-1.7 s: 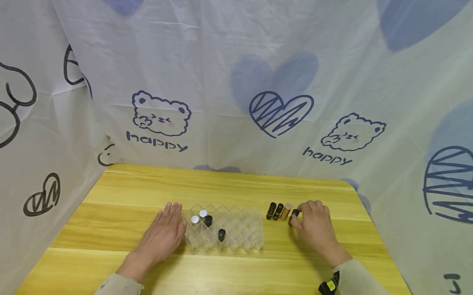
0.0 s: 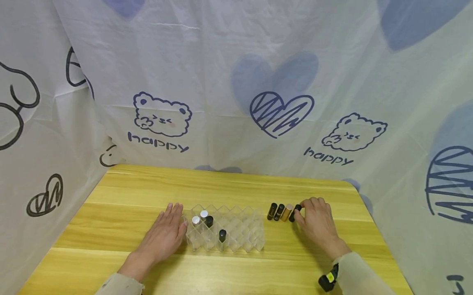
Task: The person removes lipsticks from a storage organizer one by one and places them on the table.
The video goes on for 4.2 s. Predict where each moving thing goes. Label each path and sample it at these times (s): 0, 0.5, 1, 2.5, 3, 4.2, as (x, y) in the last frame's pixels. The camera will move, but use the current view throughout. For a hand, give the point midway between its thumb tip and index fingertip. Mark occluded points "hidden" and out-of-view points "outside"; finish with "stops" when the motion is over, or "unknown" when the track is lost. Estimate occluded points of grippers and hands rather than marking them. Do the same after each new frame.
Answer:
right hand: (294, 206) (294, 206) (294, 206) (233, 222) (224, 229) (223, 228)

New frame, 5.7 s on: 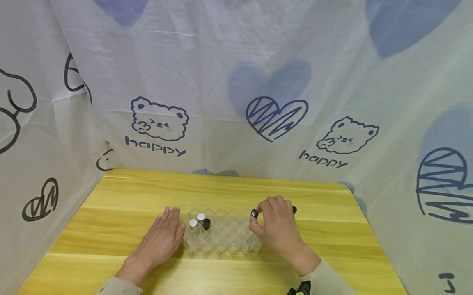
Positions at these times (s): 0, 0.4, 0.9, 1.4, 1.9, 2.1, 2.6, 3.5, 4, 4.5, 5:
black lipstick with gold band: (254, 215) (267, 212) (272, 215) (275, 216) (274, 218) (273, 219) (273, 220) (271, 221) stops
right hand: (254, 211) (265, 210) (271, 213) (273, 214) (271, 216) (271, 218) (270, 218) (269, 218) (265, 213) (233, 214) (210, 218)

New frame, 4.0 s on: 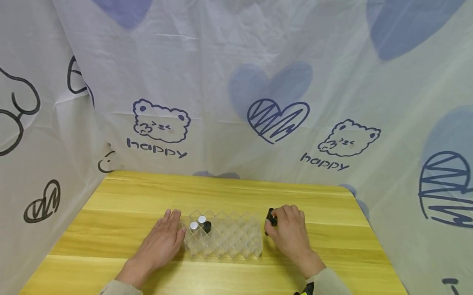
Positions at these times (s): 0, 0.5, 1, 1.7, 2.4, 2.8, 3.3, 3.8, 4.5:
black lipstick: (207, 227) (207, 227) (207, 227) (207, 225) (208, 223) (206, 223) (207, 218) (214, 217) (233, 219)
right hand: (266, 215) (234, 216) (211, 220) (209, 223) (209, 220) (208, 220) (209, 215) (216, 215) (233, 216)

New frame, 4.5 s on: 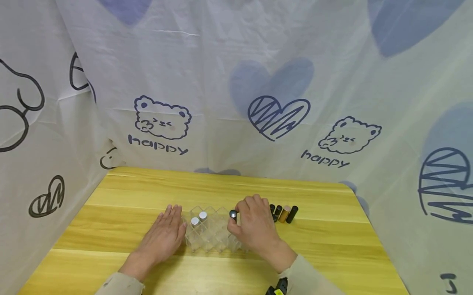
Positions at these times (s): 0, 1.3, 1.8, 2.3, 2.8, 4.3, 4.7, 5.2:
black lipstick: (234, 215) (274, 222) (281, 221) (281, 220) (281, 218) (280, 219) stops
right hand: (234, 212) (273, 220) (278, 219) (278, 217) (278, 216) (278, 215) (278, 214) (277, 209)

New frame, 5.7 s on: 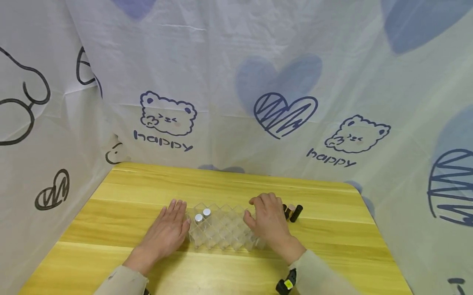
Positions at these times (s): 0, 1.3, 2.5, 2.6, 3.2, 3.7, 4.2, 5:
silver-capped lipstick: (207, 214) (206, 214) (205, 207) (205, 207) (219, 207) (231, 211) (246, 218) (267, 230)
right hand: (247, 204) (209, 211) (209, 204) (209, 204) (222, 205) (233, 209) (247, 215) (267, 227)

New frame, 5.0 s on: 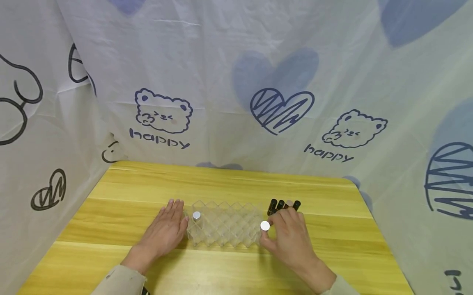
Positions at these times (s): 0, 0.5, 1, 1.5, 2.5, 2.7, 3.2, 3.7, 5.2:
silver-capped lipstick: (265, 227) (282, 227) (291, 222) (293, 218) (291, 214) (292, 214) (291, 214) (292, 214) hidden
right hand: (265, 223) (280, 223) (289, 219) (291, 216) (289, 212) (289, 212) (289, 212) (290, 211) (270, 206)

